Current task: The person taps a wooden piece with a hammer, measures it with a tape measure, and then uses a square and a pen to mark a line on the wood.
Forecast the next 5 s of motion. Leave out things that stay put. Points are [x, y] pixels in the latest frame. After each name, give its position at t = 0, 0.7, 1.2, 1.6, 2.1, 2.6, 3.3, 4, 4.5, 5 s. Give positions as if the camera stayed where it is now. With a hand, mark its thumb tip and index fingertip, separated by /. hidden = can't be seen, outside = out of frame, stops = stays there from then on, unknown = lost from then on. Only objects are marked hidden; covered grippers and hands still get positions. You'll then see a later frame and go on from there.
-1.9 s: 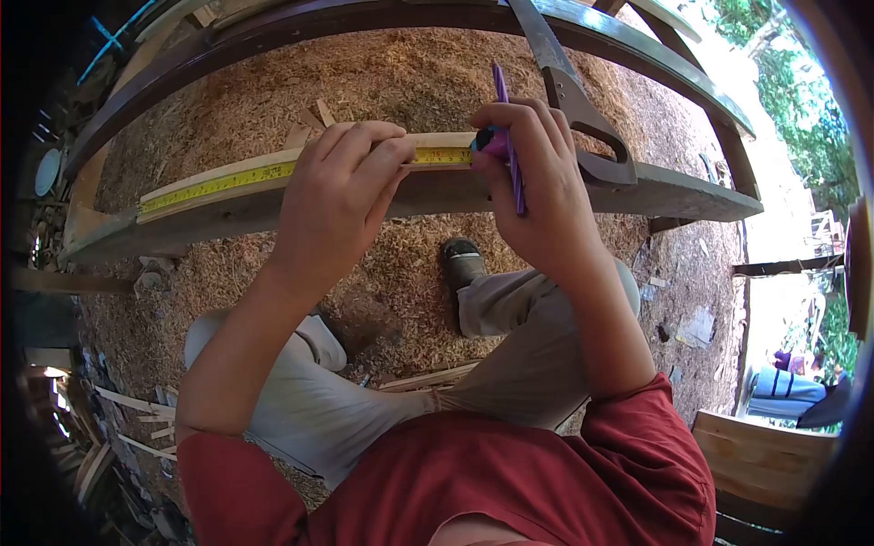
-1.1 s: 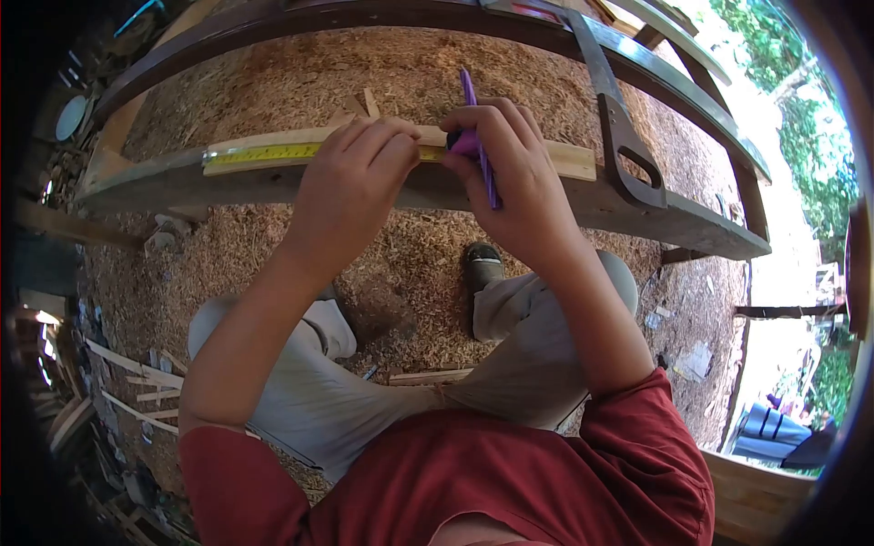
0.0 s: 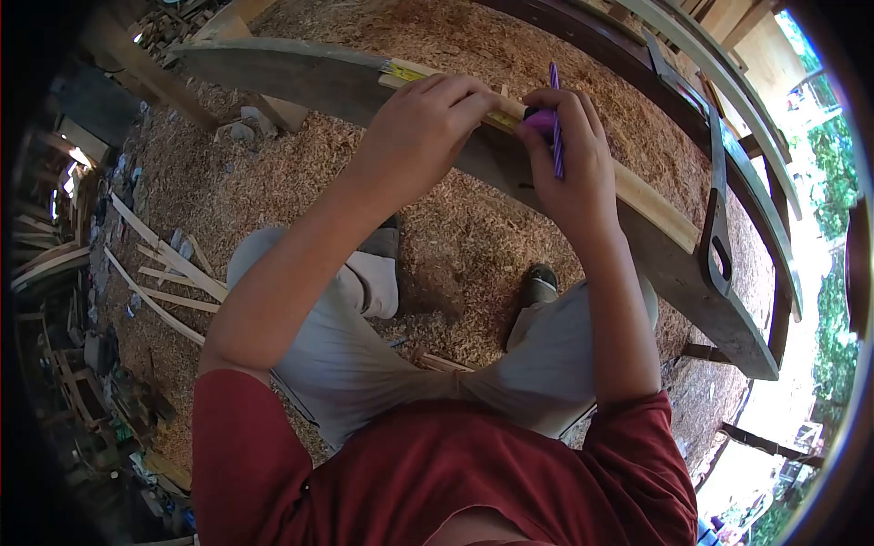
light wooden strip: [544, 136] [544, 136] [544, 136] [554, 138] [524, 122] [505, 112] [511, 125] [538, 138] [538, 143] [534, 144]
pink tape measure: [541, 126] [473, 86] [430, 71] [419, 60] [542, 85] [575, 113] [627, 151] [687, 189] [691, 196] [700, 198]
purple pen: [557, 120] [488, 77] [444, 63] [436, 51] [564, 83] [603, 113] [664, 156] [716, 206] [719, 215] [727, 221]
left hand: [475, 123]/[492, 104] [381, 83]/[364, 89] [386, 79]/[369, 85] [386, 80]/[364, 82] [354, 54]/[352, 51] [340, 55]/[338, 52] [507, 111]/[498, 87] [588, 158]/[574, 123] [580, 161]/[575, 124] [577, 163]/[574, 128]
right hand: [523, 130]/[533, 102] [453, 94]/[461, 64] [409, 79]/[418, 51] [394, 63]/[409, 37] [521, 83]/[546, 64] [573, 100]/[588, 89] [642, 134]/[648, 132] [682, 187]/[696, 165] [692, 189]/[702, 173] [699, 192]/[712, 177]

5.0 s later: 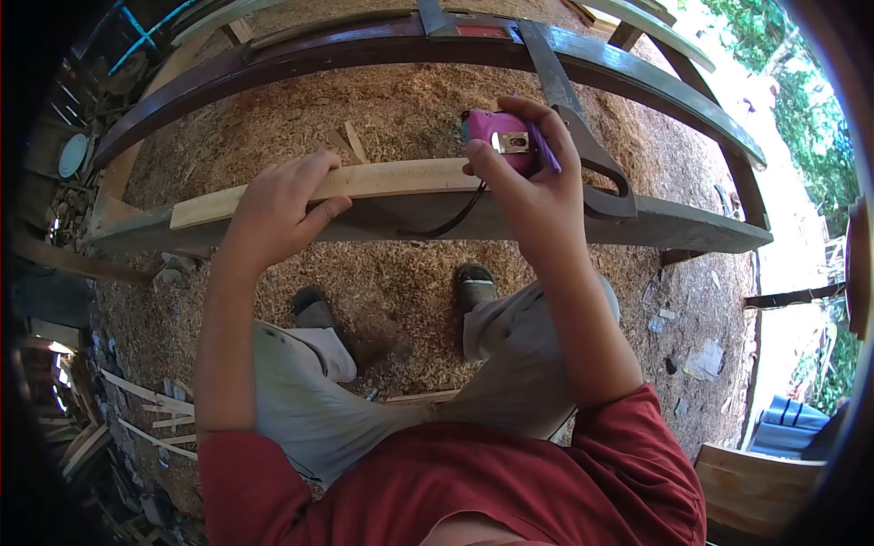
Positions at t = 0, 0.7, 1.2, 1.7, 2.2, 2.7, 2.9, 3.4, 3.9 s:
light wooden strip: [355, 182] [332, 181] stops
pink tape measure: [498, 142] [457, 137] [424, 75] [381, 17] [372, 24] stops
purple pen: [544, 147] [498, 138] [455, 69] outside hidden hidden hidden [463, 4] outside
left hand: [347, 202]/[333, 167] [339, 144]/[343, 140] [310, 86]/[317, 82] [281, 73]/[289, 80] [294, 73]/[291, 86] [314, 84]/[306, 101] [326, 92]/[316, 105] [369, 147]/[361, 141] [388, 199]/[389, 162]
right hand: [469, 146]/[499, 109] [444, 131]/[464, 110] [385, 93]/[434, 49] [350, 26]/outside [335, 33]/[404, 2] [411, 15]/[427, 6] [406, 13]/[418, 7] [437, 57]/[456, 19] [460, 55]/[466, 23]

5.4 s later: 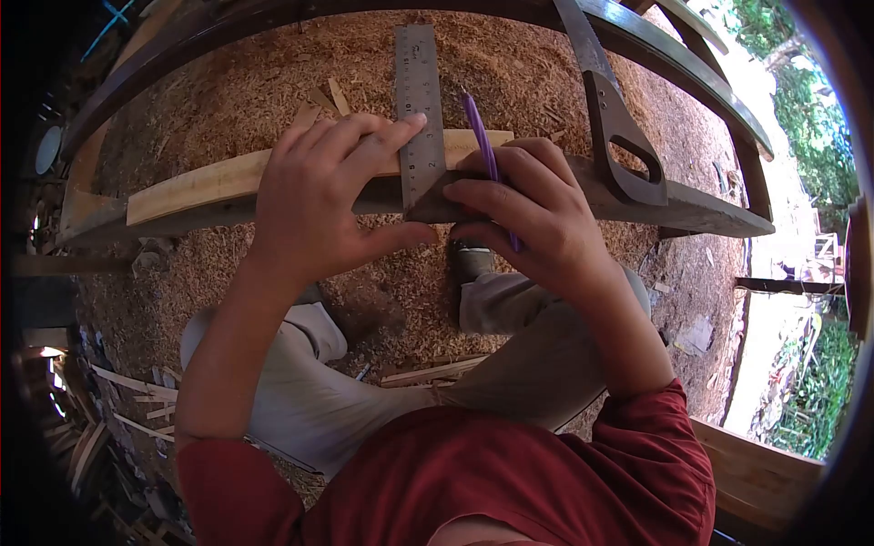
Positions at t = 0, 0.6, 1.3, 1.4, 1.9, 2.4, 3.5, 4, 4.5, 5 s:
light wooden strip: [328, 167] [349, 152] [385, 149] [386, 151] [386, 158] [386, 157] [385, 151] stops
purple pen: [492, 169] [535, 156] [520, 146] [519, 153] [502, 172] [487, 166] [537, 131] [540, 112] [527, 121] [525, 119]
metal try square with red handle: [425, 171] [424, 170] [415, 194] [414, 200] [411, 213] [412, 216] [416, 196] [421, 194] stops
left hand: [433, 248]/[421, 117] [439, 234]/[415, 117] [438, 240]/[405, 122] [437, 242]/[404, 123] [439, 242]/[401, 125] [442, 237]/[404, 122] stops
right hand: [465, 235]/[454, 190] [500, 232]/[499, 176] [508, 229]/[494, 185] [507, 223]/[493, 190] [502, 224]/[486, 201] [488, 218]/[471, 197] [508, 172]/[486, 117] [496, 126]/[498, 115] [478, 141]/[479, 127] [476, 140]/[477, 128]

